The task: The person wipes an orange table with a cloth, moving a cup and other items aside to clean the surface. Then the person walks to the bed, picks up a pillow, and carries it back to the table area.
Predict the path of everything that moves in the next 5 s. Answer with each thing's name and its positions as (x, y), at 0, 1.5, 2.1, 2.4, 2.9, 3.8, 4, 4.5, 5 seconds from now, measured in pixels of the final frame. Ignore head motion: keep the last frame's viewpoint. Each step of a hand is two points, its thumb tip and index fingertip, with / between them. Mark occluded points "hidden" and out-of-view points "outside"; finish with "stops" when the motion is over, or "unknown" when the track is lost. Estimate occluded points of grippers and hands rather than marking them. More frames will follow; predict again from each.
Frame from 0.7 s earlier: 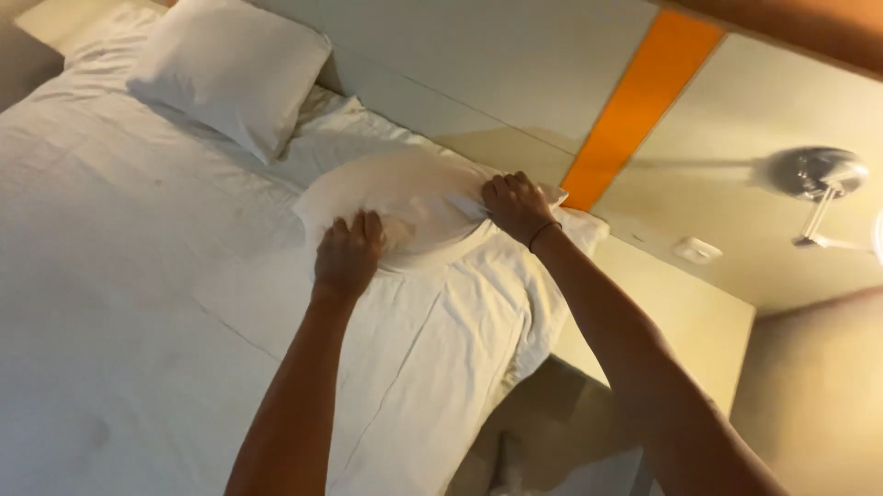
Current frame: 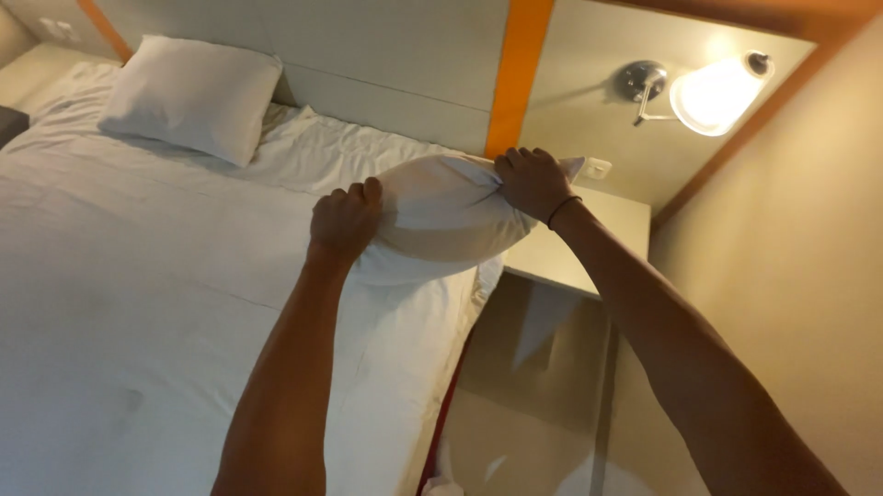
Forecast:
white pillow: (439, 218) (626, 315) (605, 398) (625, 401) (610, 427) outside outside hidden hidden
left hand: (371, 202)/(364, 192) (593, 195)/(633, 181) (571, 272)/(601, 253) (595, 275)/(616, 261) (574, 299)/(582, 286) outside outside unknown
right hand: (505, 179)/(507, 171) (776, 314)/(790, 307) (762, 403)/(769, 390) (779, 426)/(800, 421) (787, 455)/(798, 438) outside outside unknown

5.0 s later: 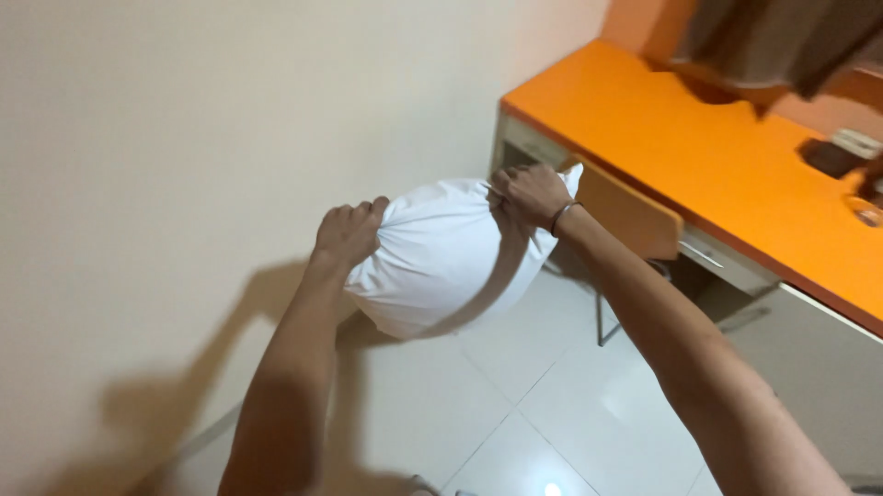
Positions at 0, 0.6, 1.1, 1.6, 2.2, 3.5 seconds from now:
white pillow: (444, 256) (623, 266) (739, 303) (826, 344) outside outside
left hand: (366, 223)/(378, 201) (569, 204)/(586, 194) (677, 237)/(688, 229) (764, 281)/(767, 269) outside outside
right hand: (502, 194)/(509, 187) (705, 238)/(715, 231) (825, 265)/(831, 259) outside outside outside

